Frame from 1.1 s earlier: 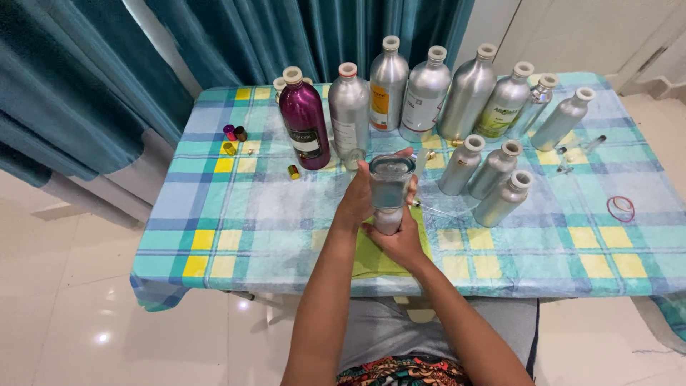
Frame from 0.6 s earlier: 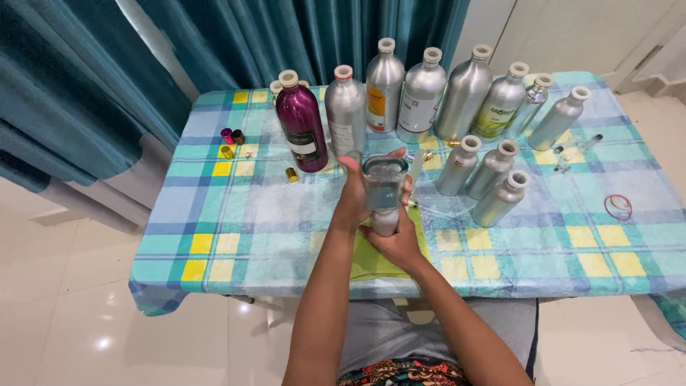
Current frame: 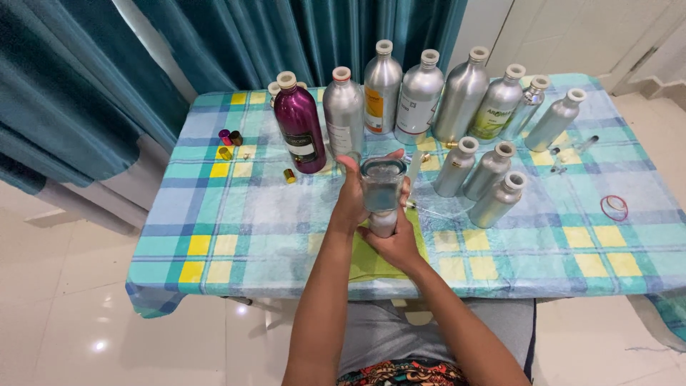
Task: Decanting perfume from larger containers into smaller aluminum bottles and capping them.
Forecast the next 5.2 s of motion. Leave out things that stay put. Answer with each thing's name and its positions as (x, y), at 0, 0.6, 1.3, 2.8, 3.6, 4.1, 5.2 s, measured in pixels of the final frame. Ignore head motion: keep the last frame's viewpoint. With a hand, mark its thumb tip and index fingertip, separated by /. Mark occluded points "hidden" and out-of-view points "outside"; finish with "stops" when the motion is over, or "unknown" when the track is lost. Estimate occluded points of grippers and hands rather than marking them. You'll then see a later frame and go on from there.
left hand: (333, 160)/(401, 151) (337, 160)/(403, 151) (336, 160)/(403, 150) (327, 154)/(391, 136) (346, 148)/(399, 138) (352, 146)/(402, 138) (347, 147)/(403, 143)

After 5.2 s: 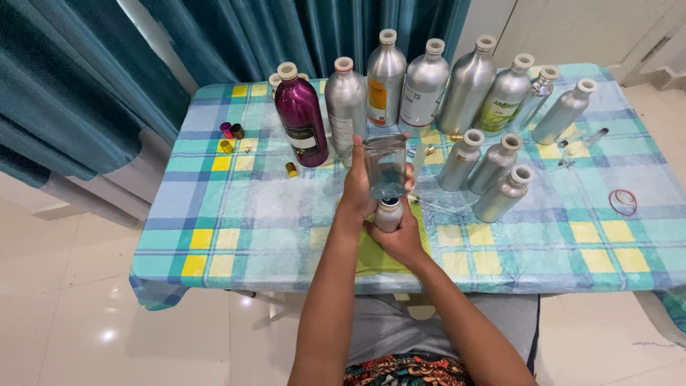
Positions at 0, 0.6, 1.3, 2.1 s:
clear glass perfume bottle: (386, 167) (385, 167) (381, 174) (324, 166)
left hand: (349, 139)/(406, 135) (350, 137)/(407, 135) (346, 144)/(402, 142) (309, 153)/(334, 145)

